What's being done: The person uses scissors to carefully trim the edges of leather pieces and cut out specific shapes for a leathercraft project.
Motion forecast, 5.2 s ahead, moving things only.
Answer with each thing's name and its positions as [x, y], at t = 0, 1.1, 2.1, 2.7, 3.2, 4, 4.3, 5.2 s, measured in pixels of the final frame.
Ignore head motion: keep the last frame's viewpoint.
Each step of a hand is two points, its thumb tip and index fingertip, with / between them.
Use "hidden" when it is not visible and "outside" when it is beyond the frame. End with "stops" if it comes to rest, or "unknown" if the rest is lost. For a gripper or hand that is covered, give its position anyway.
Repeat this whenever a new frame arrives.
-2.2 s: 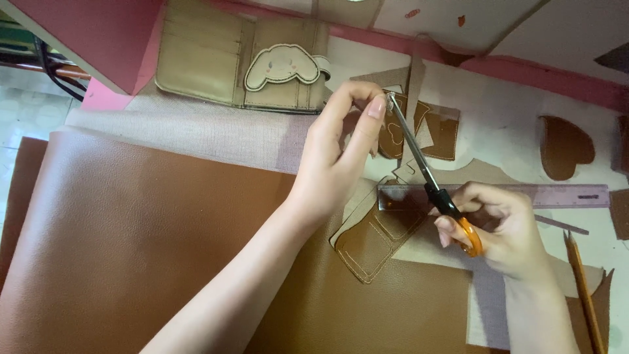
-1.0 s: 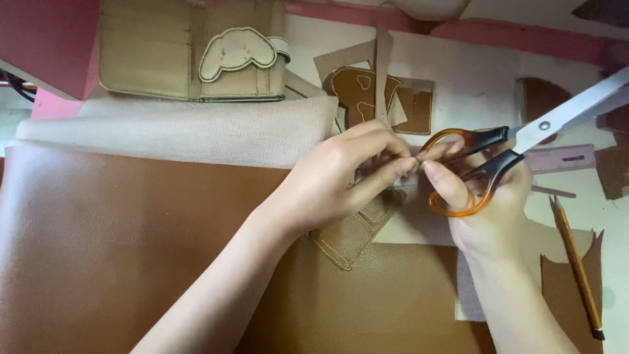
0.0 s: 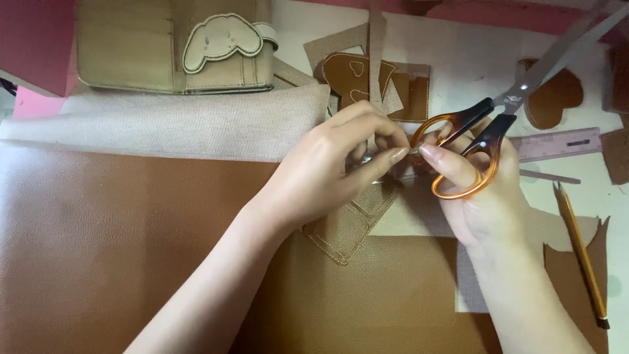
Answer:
scissors with orange and black handles: [506, 104] [499, 102] [400, 155] [400, 154] [397, 154] [396, 151] [395, 150] [400, 153]
tiny leather piece: [414, 150] [416, 153] [329, 57] [334, 60] [334, 62] [335, 63] stops
left hand: [398, 156]/[400, 151] [404, 157]/[402, 151] [314, 74]/[317, 72] [319, 79]/[323, 78] [318, 78]/[321, 81] [319, 78]/[321, 82] [320, 80]/[323, 82] [327, 83]/[327, 80]
right hand: [425, 151]/[444, 133] [425, 158]/[447, 131] [397, 206]/[418, 196] [396, 199]/[414, 192] [392, 198]/[413, 191] [395, 196]/[417, 192] [392, 193]/[420, 193] [394, 198]/[419, 195]

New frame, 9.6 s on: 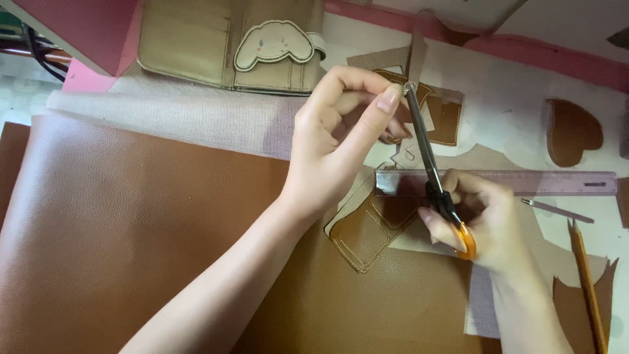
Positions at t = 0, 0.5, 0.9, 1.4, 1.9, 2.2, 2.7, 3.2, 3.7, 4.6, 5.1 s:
left hand: [392, 100]/[390, 99] [391, 99]/[388, 100] [391, 99]/[389, 101] [391, 101]/[388, 101] [390, 99]/[387, 101] [388, 100]/[382, 102] [389, 103]/[383, 103] [394, 106]/[392, 103] stops

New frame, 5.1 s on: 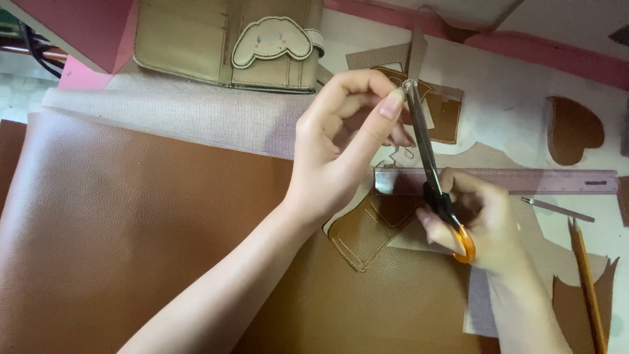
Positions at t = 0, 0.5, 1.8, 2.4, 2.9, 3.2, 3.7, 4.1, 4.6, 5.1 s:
scissors with orange and black handles: [432, 177] [432, 177] [519, 149] [578, 166] [583, 163] [582, 161] [566, 159] [551, 161] [574, 152] [588, 147]
tiny leather piece: [408, 86] [405, 89] [435, 110] [459, 163] [456, 167] [457, 169] [454, 171] [447, 170] [453, 161] [445, 162]
left hand: [396, 105]/[395, 103] [393, 105]/[394, 104] [420, 123]/[422, 121] [454, 172]/[450, 171] [451, 175]/[451, 175] [453, 176]/[449, 177] [453, 171]/[448, 172] [451, 163]/[445, 163] [443, 164]/[446, 154] [400, 211]/[404, 197]
right hand: [418, 217]/[449, 215] [422, 216]/[457, 215] [437, 194]/[453, 181] [456, 173]/[489, 175] [460, 172]/[488, 175] [462, 172]/[487, 176] [454, 177]/[471, 178] [447, 183]/[465, 176] [459, 171]/[482, 165] [482, 157]/[501, 160]

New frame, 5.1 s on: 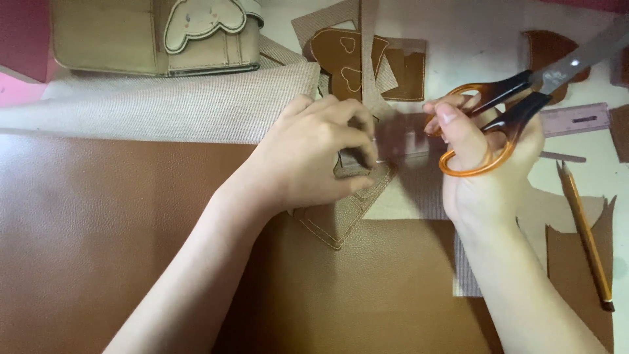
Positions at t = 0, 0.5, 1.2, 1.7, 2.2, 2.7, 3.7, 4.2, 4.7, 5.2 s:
scissors with orange and black handles: [552, 78] [503, 74] [483, 75] [490, 78] [506, 75] [486, 73] [502, 78] [513, 75] stops
left hand: [366, 182]/[368, 166] [383, 135]/[375, 128] [390, 141]/[403, 100] [379, 132]/[402, 109] [391, 124]/[397, 111] [385, 120]/[396, 111] [392, 127]/[392, 133] [393, 134]/[393, 132] [393, 131]/[396, 129] [391, 120]/[391, 124]
right hand: [442, 109]/[463, 109] [407, 122]/[424, 120] [396, 133]/[412, 115] [399, 133]/[411, 119] [408, 121]/[429, 119] [399, 132]/[418, 124] [402, 126]/[428, 122] [408, 123]/[428, 116] stops

